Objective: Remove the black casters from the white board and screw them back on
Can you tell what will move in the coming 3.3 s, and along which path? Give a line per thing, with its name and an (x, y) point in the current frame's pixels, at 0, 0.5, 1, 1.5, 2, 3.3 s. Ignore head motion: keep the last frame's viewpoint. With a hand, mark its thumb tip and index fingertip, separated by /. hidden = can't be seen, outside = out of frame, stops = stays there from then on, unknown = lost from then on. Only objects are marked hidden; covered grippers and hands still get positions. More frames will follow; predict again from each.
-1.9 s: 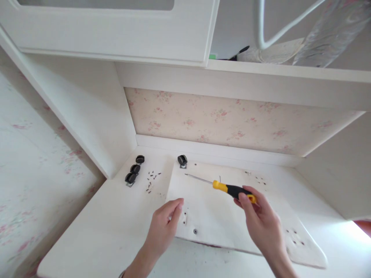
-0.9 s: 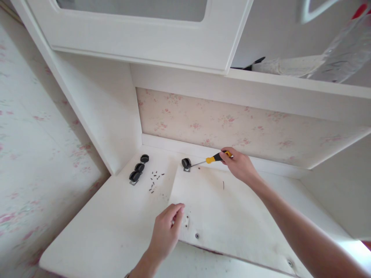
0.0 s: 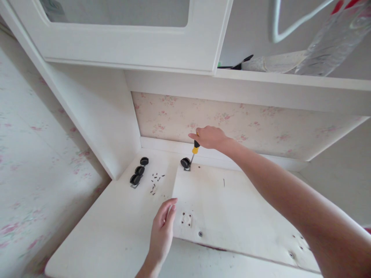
right hand: (190, 135)/(197, 137) (192, 141)/(195, 137) (190, 138)/(194, 134) (190, 141)/(194, 135) (191, 140)/(195, 135) (195, 145)/(200, 139)

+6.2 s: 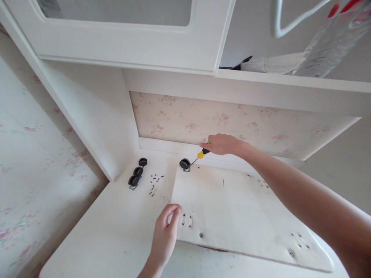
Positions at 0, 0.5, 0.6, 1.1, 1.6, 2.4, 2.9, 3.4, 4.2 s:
yellow and black screwdriver: (201, 154) (198, 155) (199, 155) (197, 154) (196, 154) (195, 158) (200, 159) (202, 165) (230, 189)
left hand: (180, 209)/(183, 211) (181, 209)/(184, 212) (181, 210)/(184, 212) (180, 210)/(184, 213) (179, 210)/(184, 213) (180, 215)/(184, 215) (179, 219)/(183, 219) (166, 223)/(170, 221) (153, 199)/(154, 200)
right hand: (201, 145)/(209, 145) (196, 148)/(206, 147) (195, 145)/(208, 148) (199, 151)/(201, 146) (189, 145)/(202, 145) (198, 158)/(197, 150) (199, 153)/(204, 151) (203, 160)/(209, 158) (249, 191)/(241, 189)

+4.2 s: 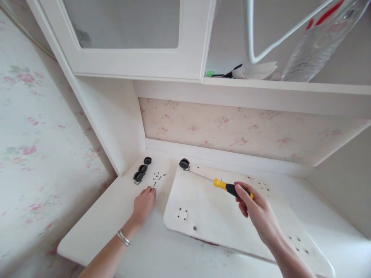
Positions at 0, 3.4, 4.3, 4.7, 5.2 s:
yellow and black screwdriver: (221, 185) hidden (190, 146) (193, 148) (186, 146)
small dark screw: hidden (157, 186) (174, 156) (180, 161) (178, 161)
left hand: (154, 192)/(155, 194) (159, 193)/(159, 193) (151, 216)/(154, 216) stops

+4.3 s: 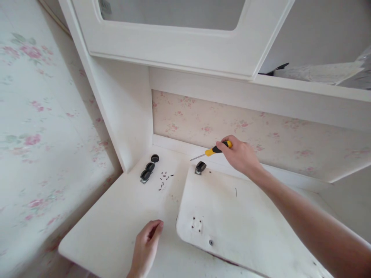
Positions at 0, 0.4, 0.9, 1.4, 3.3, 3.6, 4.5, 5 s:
yellow and black screwdriver: (212, 151) (213, 152) (206, 150) (199, 153) stops
small dark screw: (192, 160) (197, 165) (195, 165) (195, 168) hidden hidden hidden hidden
right hand: (219, 143)/(222, 146) (218, 143)/(221, 145) (208, 138)/(211, 138) (199, 143)/(203, 140) (198, 146)/(199, 137) (198, 147)/(199, 138) (195, 146)/(196, 138) (194, 146)/(197, 138)

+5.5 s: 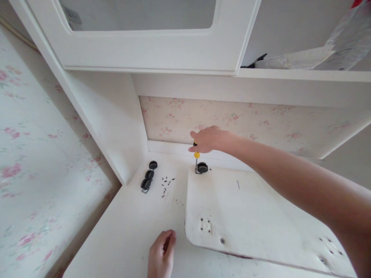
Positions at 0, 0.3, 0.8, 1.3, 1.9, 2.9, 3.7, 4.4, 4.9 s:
yellow and black screwdriver: (197, 154) (197, 156) (199, 157) (197, 156) (197, 156) (195, 156) (201, 156) (204, 161) (281, 215)
white board: (251, 217) (251, 217) (251, 217) (251, 217) (253, 216) (257, 218) (259, 219) (264, 229) (275, 241)
left hand: (175, 235)/(176, 238) (175, 235)/(177, 238) (176, 234)/(177, 238) (176, 235)/(177, 238) (188, 236)/(192, 244) (193, 235)/(195, 238) (194, 235)/(195, 242) (194, 240)/(193, 253) (198, 236)/(195, 243)
right hand: (191, 150)/(194, 141) (192, 153)/(194, 143) (191, 149)/(195, 143) (193, 150)/(197, 143) (194, 151)/(197, 145) (192, 152)/(192, 144) (198, 150)/(199, 144) (197, 151)/(202, 145) (341, 230)/(310, 218)

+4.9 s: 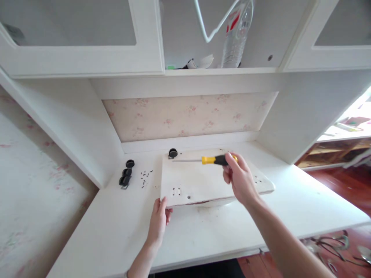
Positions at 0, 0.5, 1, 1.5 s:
yellow and black screwdriver: (209, 160) (249, 201) (232, 188) (229, 180)
white board: (212, 178) (217, 174) (214, 172) (208, 167)
left hand: (168, 198)/(168, 205) (167, 184)/(168, 187) (163, 185)/(166, 188) (162, 180)/(166, 183)
right hand: (230, 154)/(224, 156) (268, 220)/(260, 213) (239, 202)/(237, 200) (235, 194)/(232, 193)

